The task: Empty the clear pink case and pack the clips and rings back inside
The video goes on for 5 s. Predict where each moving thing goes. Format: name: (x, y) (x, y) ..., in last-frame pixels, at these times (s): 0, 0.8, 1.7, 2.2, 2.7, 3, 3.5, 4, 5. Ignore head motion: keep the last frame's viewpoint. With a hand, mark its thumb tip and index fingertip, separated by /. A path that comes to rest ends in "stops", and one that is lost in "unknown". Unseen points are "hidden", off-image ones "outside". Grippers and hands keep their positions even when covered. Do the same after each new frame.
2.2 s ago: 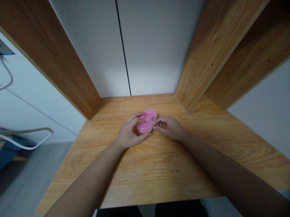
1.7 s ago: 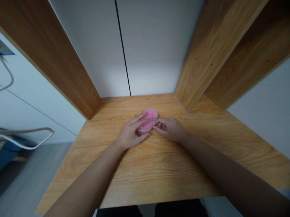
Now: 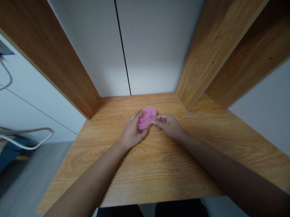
pink oval tray: (147, 118) (147, 119) (145, 116) (147, 118) (148, 120) (152, 123) (152, 121) (150, 119) (151, 117)
small black ring: (151, 118) (152, 118) hidden hidden hidden (158, 125) (157, 123) (155, 121) (155, 121)
left hand: (147, 128)/(144, 112) (148, 129)/(146, 113) (148, 131)/(135, 106) (147, 131)/(141, 109) unknown
right hand: (151, 123)/(154, 122) (153, 123)/(155, 124) (155, 118)/(156, 116) (156, 123)/(152, 119) (157, 122)/(154, 122) (165, 116)/(161, 116) (162, 116)/(158, 110) (156, 126)/(155, 111) (157, 125)/(156, 111)

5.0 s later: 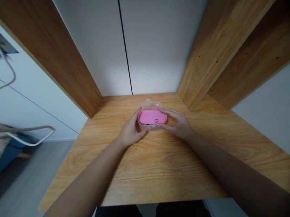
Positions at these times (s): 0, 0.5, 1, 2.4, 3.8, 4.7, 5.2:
clear plastic case with hinged lid: (151, 118) (150, 118) (144, 114) (136, 110) stops
pink oval tray: (153, 117) (153, 115) (161, 116) (151, 123) (152, 123) (154, 123) (157, 116)
small black ring: (156, 121) (155, 120) (166, 119) (153, 128) (155, 137) stops
left hand: (147, 130)/(141, 107) (147, 130)/(141, 108) (144, 126)/(136, 105) (138, 120)/(128, 105) stops
right hand: (159, 125)/(158, 110) (164, 114)/(162, 108) (167, 110)/(169, 105) (157, 127)/(158, 125) (160, 123)/(162, 126) (160, 123)/(164, 126) (163, 118)/(163, 119)

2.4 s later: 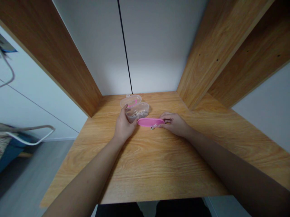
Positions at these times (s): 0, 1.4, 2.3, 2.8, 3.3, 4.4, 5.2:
pink oval tray: (151, 122) (152, 122) (154, 122) (157, 115) (152, 129) (159, 127) (168, 107)
small black ring: (153, 127) (155, 136) stops
right hand: (157, 126)/(158, 124) (160, 122)/(163, 125) (160, 122)/(164, 125) (163, 117)/(163, 118) (159, 128)/(160, 129) (166, 120)/(163, 120) (174, 110)/(177, 102)

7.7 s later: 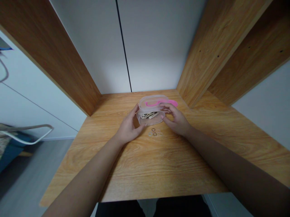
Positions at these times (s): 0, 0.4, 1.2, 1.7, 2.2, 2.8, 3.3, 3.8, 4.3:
clear plastic case with hinged lid: (151, 113) (152, 113) (154, 115) (154, 116) (154, 115) (155, 115) (156, 116) (159, 119) (160, 119)
black hair clips: hidden hidden hidden hidden (155, 123) (159, 128) stops
left hand: (147, 125)/(142, 106) (147, 126)/(147, 111) (144, 124)/(145, 109) (143, 125)/(147, 110) (143, 123)/(146, 110) (142, 122)/(147, 108) (143, 121)/(147, 108) (148, 125)/(148, 109) (149, 126)/(146, 107)
right hand: (161, 116)/(159, 106) (164, 114)/(162, 115) (165, 114)/(160, 108) (165, 113)/(160, 110) (165, 113)/(161, 110) (167, 115)/(163, 110) (170, 116)/(165, 110) (176, 118)/(167, 110) (176, 116)/(170, 109)

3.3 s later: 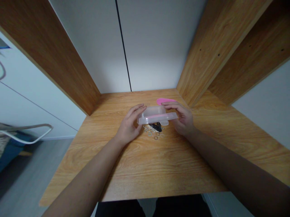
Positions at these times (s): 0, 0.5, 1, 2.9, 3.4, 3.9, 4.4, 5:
clear plastic case with hinged lid: (156, 116) (158, 118) (160, 119) (141, 109) stops
black hair clips: (156, 127) (156, 127) (156, 127) (156, 127) (159, 127) (156, 128) (163, 127) (166, 126)
left hand: (142, 121)/(147, 108) (147, 124)/(148, 108) (148, 126)/(145, 107) (138, 114)/(134, 110) stops
right hand: (169, 116)/(165, 109) (176, 117)/(167, 109) (176, 116)/(170, 108) (165, 124)/(161, 119) (156, 128)/(159, 124) (157, 128)/(157, 129) (165, 126)/(168, 127) (163, 131)/(164, 125)

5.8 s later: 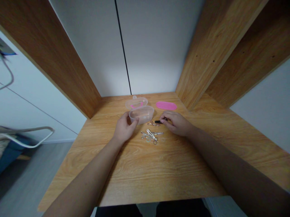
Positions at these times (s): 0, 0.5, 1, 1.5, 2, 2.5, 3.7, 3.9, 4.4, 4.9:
silver hair clip: (151, 134) (151, 134) (151, 134) (151, 134) (151, 134) (151, 132) (151, 131) (151, 131) (154, 129) (151, 128)
right hand: (162, 121)/(161, 122) (162, 118)/(162, 119) (160, 134)/(160, 132) (161, 130)/(161, 131) (154, 135)/(154, 132) (157, 136)/(157, 135) (156, 133)/(155, 132) (155, 131)/(153, 130) (153, 131)/(151, 126) (151, 129)/(147, 128)

